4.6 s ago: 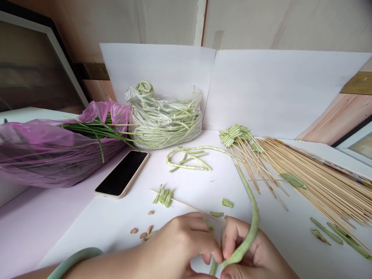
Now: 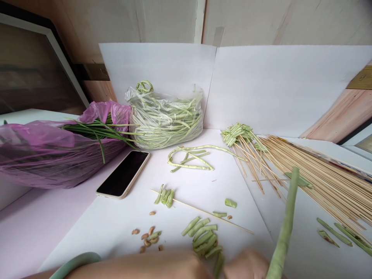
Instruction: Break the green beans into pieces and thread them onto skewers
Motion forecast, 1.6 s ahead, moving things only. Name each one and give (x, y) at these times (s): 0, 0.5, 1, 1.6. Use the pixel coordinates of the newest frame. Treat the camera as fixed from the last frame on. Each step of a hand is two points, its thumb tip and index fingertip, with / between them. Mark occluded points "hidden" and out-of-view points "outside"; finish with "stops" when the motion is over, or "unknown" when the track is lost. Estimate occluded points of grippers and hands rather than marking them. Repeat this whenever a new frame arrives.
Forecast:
thick green bean: hidden hidden (288, 229) (283, 254)

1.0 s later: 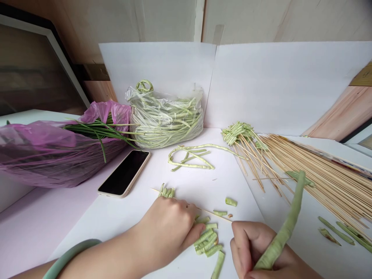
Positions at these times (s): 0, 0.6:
thick green bean: (288, 227) (283, 252)
left hand: (200, 221)/(188, 228) (219, 273)/(205, 259)
right hand: outside/(248, 267) (238, 249)/(228, 253)

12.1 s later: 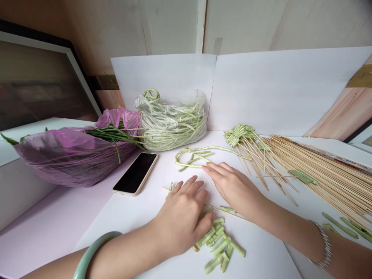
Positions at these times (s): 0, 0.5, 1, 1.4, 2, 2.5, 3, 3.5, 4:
long curly pale green bean: (188, 150) (192, 152) (219, 154) (226, 152) (236, 141) (245, 131) (226, 147) (213, 163) (206, 170)
left hand: (211, 214)/(208, 199) (208, 201)/(204, 199) (209, 198)/(205, 196) (202, 195)/(206, 199) (196, 188)/(199, 192) (187, 194)/(192, 197) (207, 196)/(205, 186) (214, 207)/(213, 216) (218, 209)/(213, 221)
right hand: (213, 178)/(201, 171) (192, 170)/(196, 173) (211, 182)/(217, 187) (218, 178)/(219, 183) (232, 166)/(234, 168) (248, 153)/(251, 154) (222, 179)/(227, 176) (214, 196)/(217, 197) (213, 200)/(215, 206)

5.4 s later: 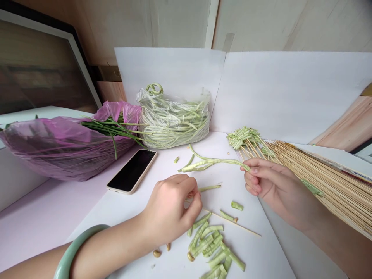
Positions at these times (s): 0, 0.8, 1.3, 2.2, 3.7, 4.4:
long curly pale green bean: (212, 161) (213, 161) (213, 163) (199, 180) (223, 177) (234, 185)
left hand: (193, 196)/(190, 205) (178, 192)/(183, 202) (188, 191)/(186, 200) (212, 190)/(204, 197) (217, 227)/(204, 230) (234, 249)/(215, 238)
right hand: (247, 168)/(247, 168) (247, 166)/(248, 166) (245, 170)/(245, 168) (220, 222)/(222, 230) (231, 213)/(215, 212) (236, 235)/(220, 226)

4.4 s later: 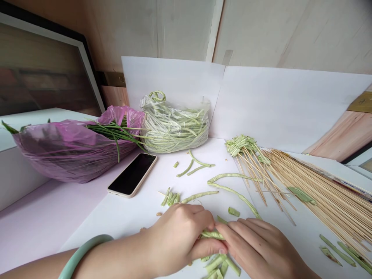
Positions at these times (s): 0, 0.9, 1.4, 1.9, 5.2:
long curly pale green bean: (231, 190) (231, 193) (230, 194) (227, 194) (215, 205)
short green bean piece: hidden (205, 219) (221, 229) (223, 239) hidden
left hand: (230, 252)/(213, 241) (213, 197)/(214, 236) (224, 239)/(223, 245) (229, 254)/(226, 269) outside/(233, 278)

